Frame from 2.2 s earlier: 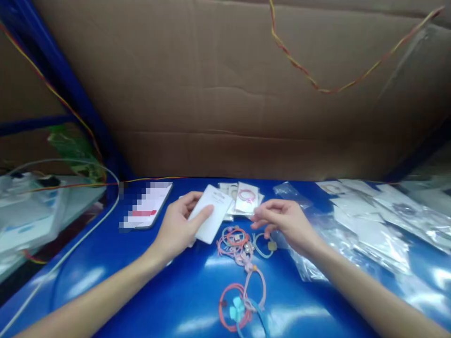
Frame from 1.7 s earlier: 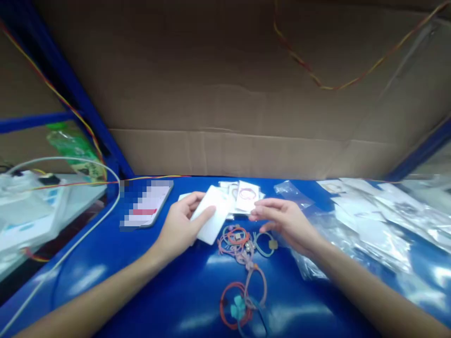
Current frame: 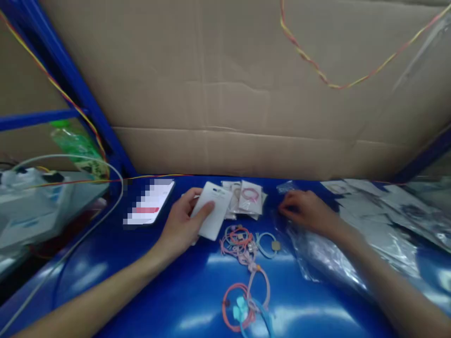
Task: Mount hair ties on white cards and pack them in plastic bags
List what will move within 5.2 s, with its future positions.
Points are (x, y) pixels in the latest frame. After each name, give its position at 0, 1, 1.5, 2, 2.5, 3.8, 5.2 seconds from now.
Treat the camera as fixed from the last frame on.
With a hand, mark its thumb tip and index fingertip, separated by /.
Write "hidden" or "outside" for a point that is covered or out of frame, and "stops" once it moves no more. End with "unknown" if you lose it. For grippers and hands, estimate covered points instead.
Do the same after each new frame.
white backing card: (213, 211) (213, 211) (215, 214) (217, 224) (238, 238) (253, 223) (253, 210)
clear plastic bag: hidden (318, 189) (318, 174) (271, 249) (254, 245) (218, 241) (229, 245)
left hand: (218, 202)/(213, 197) (218, 201)/(212, 197) (221, 204)/(215, 199) (225, 214)/(221, 201) (240, 231)/(245, 236) (228, 212)/(212, 202) (239, 235)/(234, 221)
right hand: (281, 210)/(279, 211) (325, 168)/(331, 166) (322, 167)/(327, 160) (259, 209)/(259, 213) (257, 208)/(253, 212) (269, 205)/(267, 198) (269, 206)/(267, 204)

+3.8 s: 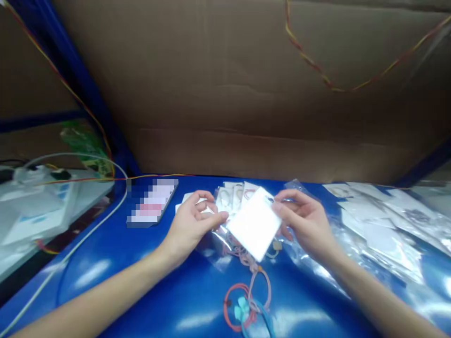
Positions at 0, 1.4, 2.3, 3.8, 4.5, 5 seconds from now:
white backing card: (255, 223) (255, 212) (256, 215) (228, 214) (222, 228) (222, 227)
clear plastic bag: (221, 240) (232, 245) (229, 245) (227, 217) (222, 225) (222, 220)
left hand: (231, 213)/(215, 202) (241, 235)/(236, 222) (238, 224)/(234, 232) (225, 200)/(227, 200) (218, 194)/(219, 194) (225, 209)/(228, 199)
right hand: (272, 207)/(270, 199) (272, 208)/(269, 205) (272, 215)/(275, 199) (234, 195)/(233, 191) (226, 215)/(224, 209) (233, 201)/(232, 202)

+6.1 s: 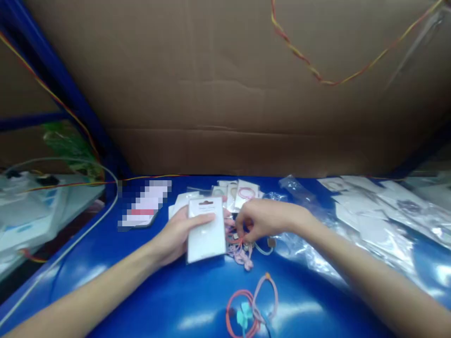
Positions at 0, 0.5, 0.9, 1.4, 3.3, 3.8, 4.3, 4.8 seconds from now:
white backing card: (206, 229) (197, 230) (204, 243) (209, 250) (222, 237) (223, 232) (222, 234) (220, 238)
clear plastic bag: (206, 225) (197, 226) (205, 240) (210, 246) (224, 232) (225, 226) (223, 229) (221, 232)
red hair tie with charm: (239, 236) (239, 212) (237, 198) (233, 200) (233, 202) (232, 199) (230, 201) (225, 222)
left hand: (221, 215)/(223, 202) (204, 205)/(222, 196) (219, 218)/(232, 205) (227, 225)/(238, 217) (224, 191)/(251, 217) (218, 188)/(246, 215) (218, 190)/(244, 212) (218, 192)/(242, 199)
right hand: (247, 242)/(244, 240) (247, 211)/(246, 209) (237, 196)/(233, 198) (225, 214)/(219, 202) (231, 217)/(223, 200) (232, 200)/(224, 200) (232, 210)/(218, 189) (232, 233)/(208, 188)

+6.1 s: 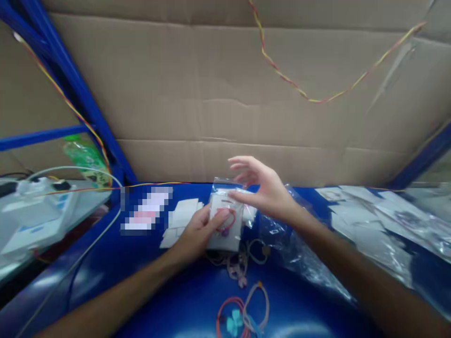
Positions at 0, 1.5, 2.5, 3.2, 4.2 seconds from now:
white backing card: (225, 223) (235, 227) (221, 209) (236, 183) (240, 201)
clear plastic bag: (226, 216) (235, 225) (221, 209) (236, 183) (240, 201)
red hair tie with charm: (225, 221) (235, 224) (219, 207) (234, 181) (238, 198)
clear plastic bag: (278, 234) (278, 234) (278, 234) (278, 234) (273, 225)
left hand: (231, 210)/(234, 207) (233, 211)/(229, 208) (215, 193)/(201, 196) (208, 188)/(211, 193) (223, 215)/(213, 226)
right hand: (233, 194)/(230, 164) (230, 206)/(223, 211) (229, 196)/(229, 192) (244, 174)/(245, 174) (273, 210)/(273, 204)

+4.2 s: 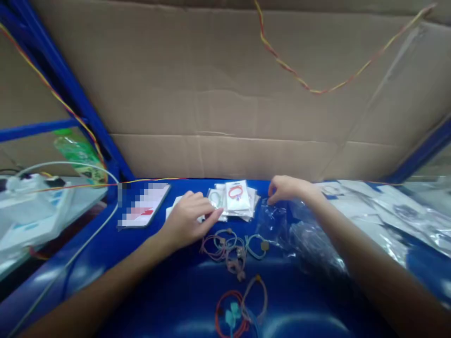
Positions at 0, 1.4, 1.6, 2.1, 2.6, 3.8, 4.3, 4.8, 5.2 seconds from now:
white backing card: hidden (178, 202) (178, 195) (208, 230) (223, 237) (226, 195) (259, 161) (241, 154) (252, 156)
clear plastic bag: (271, 220) (263, 210) (253, 213) (239, 208) (219, 228) (219, 209) (211, 191) (211, 212) (210, 221)
left hand: (220, 210)/(211, 221) (192, 191)/(188, 180) (190, 184)/(184, 172) (219, 204)/(217, 199) (222, 209)/(222, 217) (214, 211)/(224, 199) (214, 191)/(212, 184) (219, 195)/(215, 198) (223, 202)/(220, 196)
right hand: (271, 205)/(271, 199) (260, 184)/(255, 181) (252, 183)/(245, 173) (243, 198)/(232, 200) (247, 197)/(229, 198) (233, 177)/(238, 185) (265, 144)/(257, 141) (250, 156)/(251, 162) (255, 153)/(261, 160)

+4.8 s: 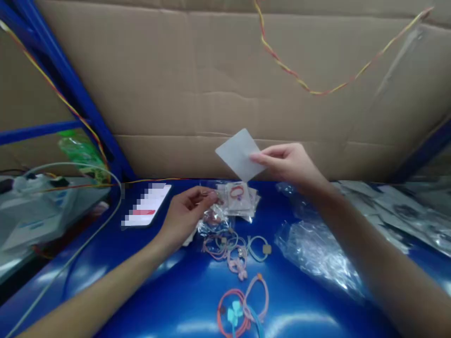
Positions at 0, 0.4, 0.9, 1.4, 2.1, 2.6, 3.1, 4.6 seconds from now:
white backing card: (242, 155) (253, 157) (230, 183) (229, 182) (236, 174) (226, 189) (222, 206) (216, 221)
clear plastic bag: (214, 211) (212, 221) (219, 230) (221, 225) (222, 225) (224, 220) (222, 210) (215, 213)
left hand: (221, 195)/(217, 198) (224, 202)/(221, 196) (229, 217)/(228, 217) (228, 211)/(224, 215) (229, 209)/(227, 209) (230, 210)/(230, 211) (222, 202)/(224, 198) (215, 193)/(210, 190)
right hand: (251, 156)/(252, 163) (256, 154)/(261, 161) (232, 184)/(241, 188) (229, 186)/(236, 172) (240, 168)/(240, 151) (230, 180)/(228, 162) (226, 183)/(225, 187) (246, 227)/(247, 231)

